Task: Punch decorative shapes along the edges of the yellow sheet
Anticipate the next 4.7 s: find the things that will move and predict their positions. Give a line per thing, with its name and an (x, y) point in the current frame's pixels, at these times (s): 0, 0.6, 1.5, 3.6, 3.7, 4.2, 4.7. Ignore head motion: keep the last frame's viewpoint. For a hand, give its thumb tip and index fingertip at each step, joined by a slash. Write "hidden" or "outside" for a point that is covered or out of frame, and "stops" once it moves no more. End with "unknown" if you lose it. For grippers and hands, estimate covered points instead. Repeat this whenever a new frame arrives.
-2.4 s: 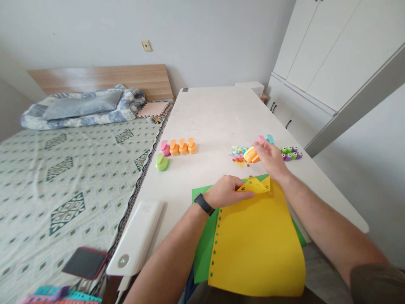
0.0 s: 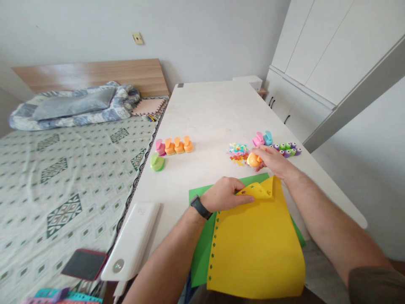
yellow paper sheet: (256, 238) (256, 240) (249, 243) hidden (249, 240) (250, 233) (248, 227)
orange craft punch: (254, 160) (253, 161) (240, 149) (167, 160) stops
right hand: (250, 150)/(250, 156) (248, 151)/(249, 157) (236, 138)/(229, 145) (164, 157)/(174, 146) (182, 145)/(190, 136) (264, 134)/(269, 137) unknown

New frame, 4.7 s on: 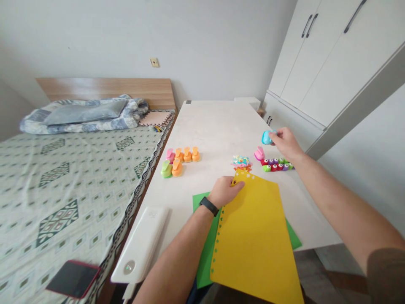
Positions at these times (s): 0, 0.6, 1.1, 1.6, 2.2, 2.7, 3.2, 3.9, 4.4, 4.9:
yellow paper sheet: (253, 231) (255, 218) (255, 216) (255, 217) (255, 218) (254, 219) (255, 220) (256, 221) (255, 223) (255, 228)
blue craft punch: (265, 155) (260, 158) (259, 164) (260, 168) (261, 169) (260, 171) (261, 172) (261, 169) (266, 161) (260, 159)
left hand: (245, 183)/(233, 190) (244, 176)/(242, 181) (243, 175)/(239, 181) (245, 176)/(240, 183) (245, 176)/(240, 183) (245, 177)/(240, 184) (246, 178)/(240, 185) (246, 179)/(241, 185) (245, 179)/(241, 185) (244, 181)/(241, 188)

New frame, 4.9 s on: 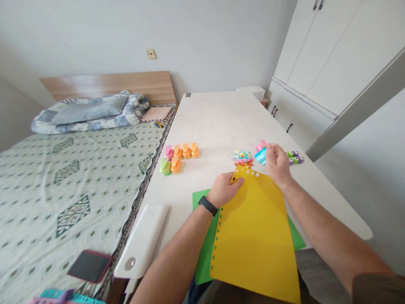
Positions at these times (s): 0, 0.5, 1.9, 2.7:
blue craft punch: (261, 156) (261, 158) (257, 153) (254, 163)
left hand: (243, 179)/(240, 186) (244, 180)/(239, 188) (254, 192)/(239, 198) (254, 195)/(241, 201)
right hand: (267, 147)/(261, 150) (271, 143)/(260, 148) (262, 151)/(261, 147) (255, 156)/(255, 161)

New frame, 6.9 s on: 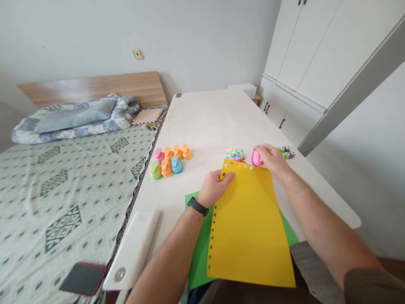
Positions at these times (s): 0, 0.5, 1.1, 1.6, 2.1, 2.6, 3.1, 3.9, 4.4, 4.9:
pink craft punch: (257, 158) (257, 157) (257, 164) (258, 165) (259, 165) (259, 167) (258, 168) (258, 170) (257, 167) (263, 158)
right hand: (258, 148)/(254, 151) (258, 148)/(255, 150) (254, 155)/(251, 158) (256, 155)/(252, 159) (257, 156)/(252, 159) (256, 154)/(251, 159) (256, 154)/(251, 159) (255, 151)/(255, 159) (255, 152)/(254, 159) (267, 143)/(266, 147)

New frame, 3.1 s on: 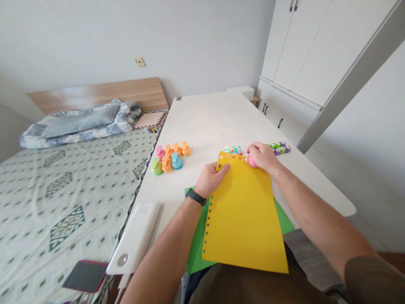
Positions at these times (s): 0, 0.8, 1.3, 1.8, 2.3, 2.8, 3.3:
pink craft punch: (252, 159) (253, 160) (251, 158) (258, 151) (252, 147) (251, 145) (247, 147)
right hand: (251, 148)/(247, 153) (251, 145)/(250, 153) (250, 145)/(250, 152) (261, 137)/(261, 142) (255, 136)/(255, 142) (254, 136)/(256, 138) (250, 141)/(248, 141)

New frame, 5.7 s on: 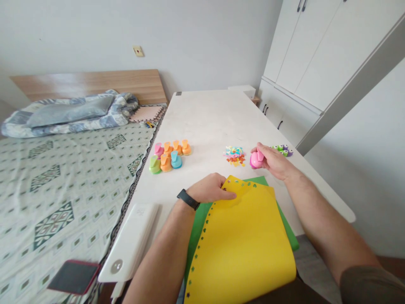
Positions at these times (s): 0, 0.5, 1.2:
pink craft punch: (256, 160) (257, 158) (256, 149)
right hand: (258, 144)/(253, 152) (258, 144)/(254, 154) (264, 141)/(259, 146)

